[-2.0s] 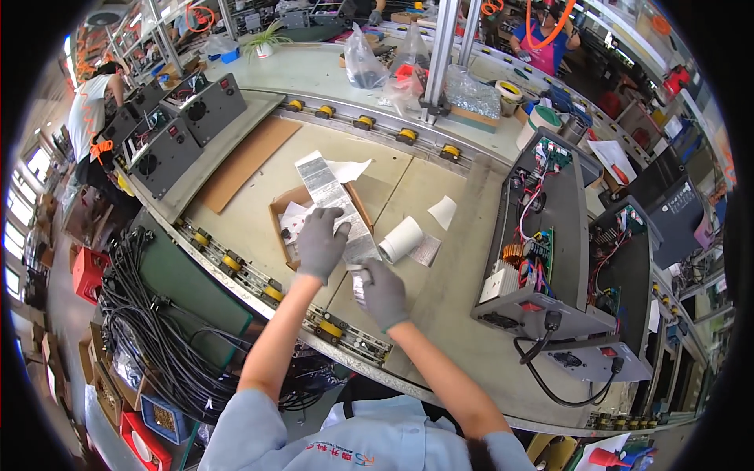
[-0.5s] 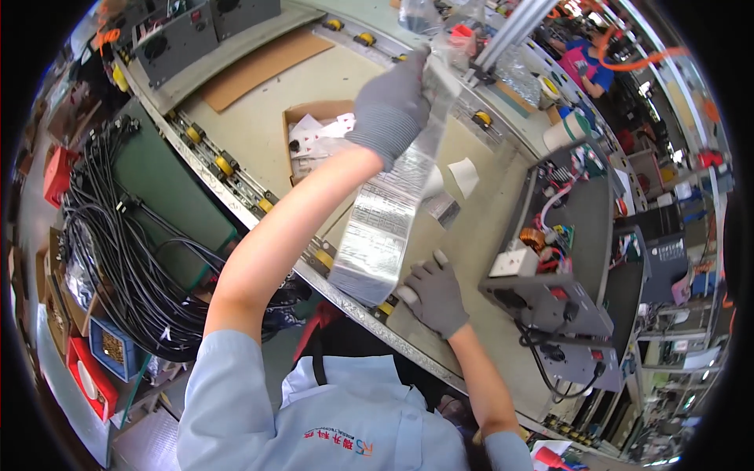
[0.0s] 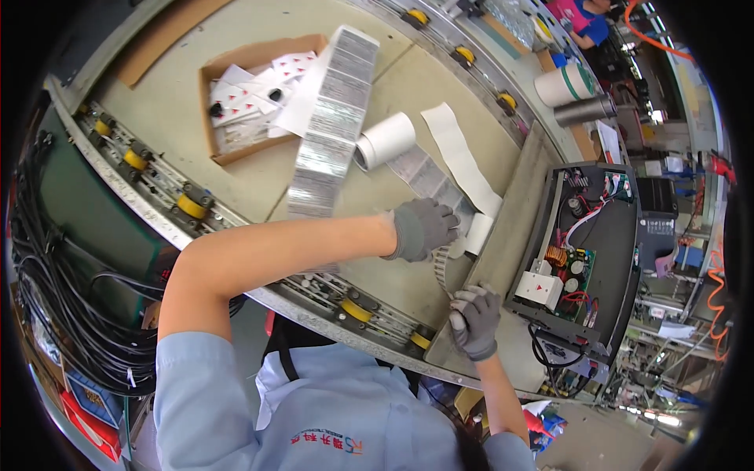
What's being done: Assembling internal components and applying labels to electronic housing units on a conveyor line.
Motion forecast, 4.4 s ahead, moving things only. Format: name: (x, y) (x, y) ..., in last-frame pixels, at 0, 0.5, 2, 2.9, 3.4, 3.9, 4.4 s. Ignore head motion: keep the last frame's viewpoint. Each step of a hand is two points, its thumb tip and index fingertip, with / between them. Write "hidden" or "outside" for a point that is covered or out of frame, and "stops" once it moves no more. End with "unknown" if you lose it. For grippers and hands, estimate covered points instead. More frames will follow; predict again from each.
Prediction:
long silver label strip: (329, 139) (329, 139) (608, 200) (478, 402) (484, 403) (488, 402) (542, 382)
flat conveyor pallet: (518, 324) (523, 307) (494, 352) stops
open gray housing with power cord: (577, 259) (587, 273) (603, 278) stops
open gray housing with power cord: (589, 371) (651, 298) (610, 330) stops
left hand: (428, 255)/(451, 234) (388, 112)/(391, 107) (550, 280)/(555, 241) (523, 417)/(536, 402) (518, 405)/(532, 396) (521, 401)/(532, 389) (553, 411)/(565, 391)

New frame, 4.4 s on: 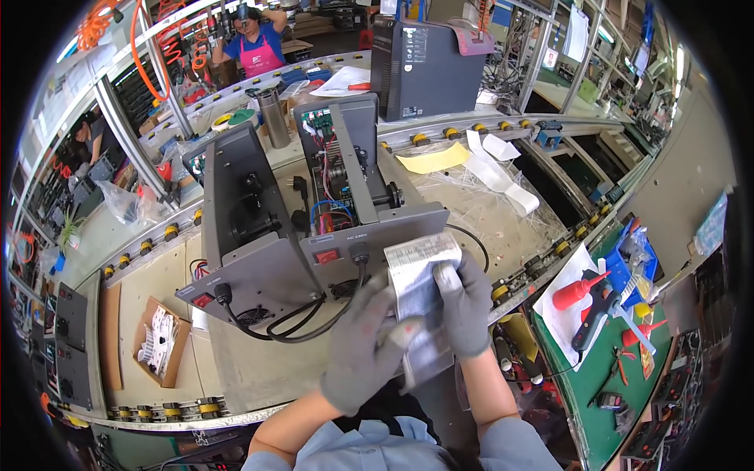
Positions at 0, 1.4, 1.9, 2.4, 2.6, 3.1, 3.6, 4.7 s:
long silver label strip: (422, 300) (406, 305) (408, 307) (406, 304) (406, 304) (407, 304) (410, 315) (219, 393)
left hand: (418, 322)/(404, 291) (346, 232)/(368, 205) (347, 228)/(369, 204) (348, 230)/(365, 206) (347, 230)/(367, 206) (353, 231)/(366, 203) (408, 232)/(400, 205) (209, 375)/(214, 360)
right hand: (440, 269)/(429, 259) (413, 248)/(408, 245) (413, 254)/(406, 248) (413, 250)/(406, 242) (413, 250)/(407, 243) (414, 248)/(406, 246) (430, 276)/(410, 273) (256, 348)/(254, 334)

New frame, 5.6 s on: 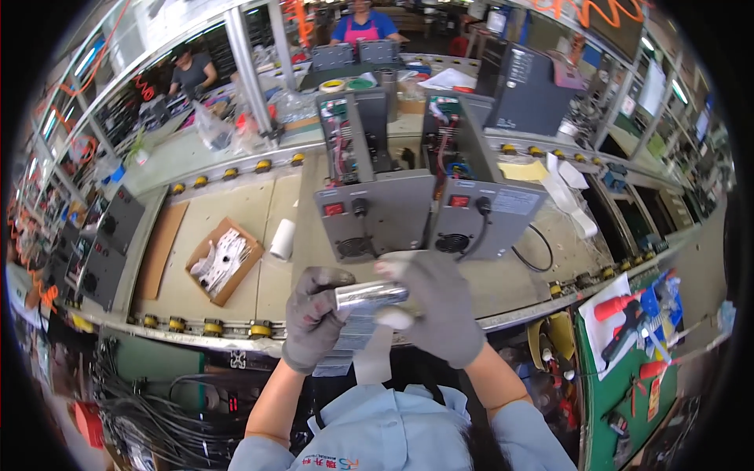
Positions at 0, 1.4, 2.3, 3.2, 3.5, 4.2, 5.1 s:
long silver label strip: (356, 320) (373, 278) (396, 286) (390, 287) (390, 287) (363, 281) (319, 323)
left hand: (355, 307)/(353, 298) (361, 219)/(367, 214) (359, 189)/(360, 172) (353, 195)/(359, 175) (360, 194)/(359, 173) (389, 197)/(374, 169) (249, 210)/(275, 186)
right hand: (381, 302)/(388, 268) (385, 220)/(391, 215) (412, 217)/(407, 212) (407, 219)/(405, 217) (408, 219)/(406, 216) (409, 220)/(399, 223) (333, 260)/(339, 267)

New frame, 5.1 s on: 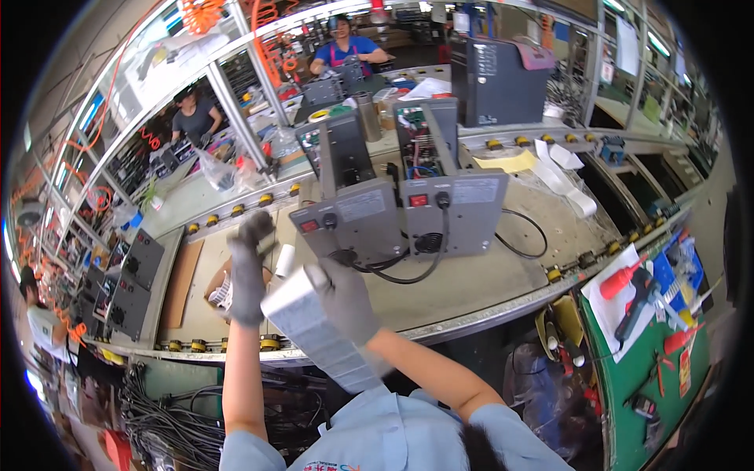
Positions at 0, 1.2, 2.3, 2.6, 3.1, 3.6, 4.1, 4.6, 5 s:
long silver label strip: (318, 332) (206, 274) (221, 277) stops
open gray housing with power cord: (344, 191) (493, 158) hidden hidden hidden hidden hidden hidden hidden
open gray housing with power cord: (445, 183) (541, 117) hidden hidden hidden hidden hidden hidden hidden
flat conveyor pallet: (153, 288) (153, 288) (156, 287) (159, 294) (177, 284) (216, 279) (281, 257) (361, 233) (433, 177)
open gray housing with circuit board: (121, 306) (121, 306) (121, 306) (122, 309) (133, 295) (166, 294) (216, 277) (319, 264) (371, 281)
open gray housing with circuit board: (139, 257) (139, 257) (139, 257) (135, 261) (148, 249) (183, 234) (230, 206) (316, 175) (365, 188)
left hand: (236, 234)/(259, 214) (187, 255)/(196, 253) (170, 327)/(155, 320) (168, 340)/(155, 335) (211, 336)/(200, 330) (262, 335)/(253, 335) (340, 325)/(335, 323) (187, 305)/(191, 293) (258, 221)/(276, 218)
right hand: (309, 269)/(319, 276) (540, 168)/(539, 155) (395, 218)/(379, 206) (417, 214)/(404, 204) (370, 232)/(354, 221) (312, 299)/(317, 299) (356, 302)/(361, 294) (502, 264)/(499, 274) (502, 221)/(511, 211)

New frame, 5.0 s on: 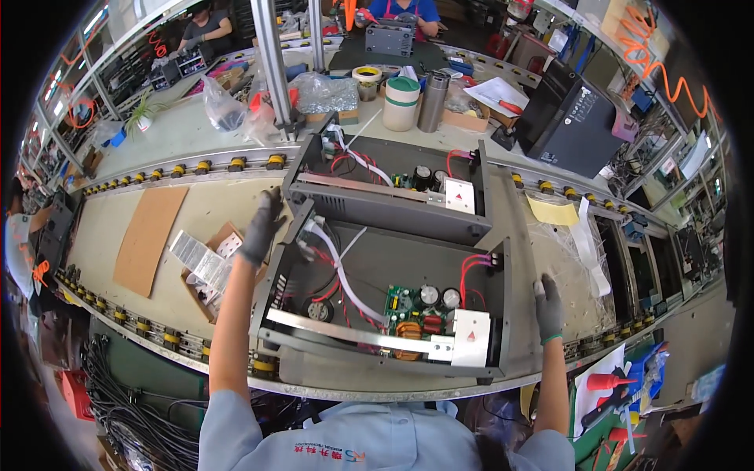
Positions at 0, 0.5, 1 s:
open gray housing with circuit board: (383, 300) (401, 334) (432, 333)
left hand: (262, 196)/(283, 192) (281, 292)/(284, 277) (422, 300)/(436, 271)
right hand: (536, 285)/(544, 274) (524, 251)/(510, 244) (494, 355)/(474, 351)

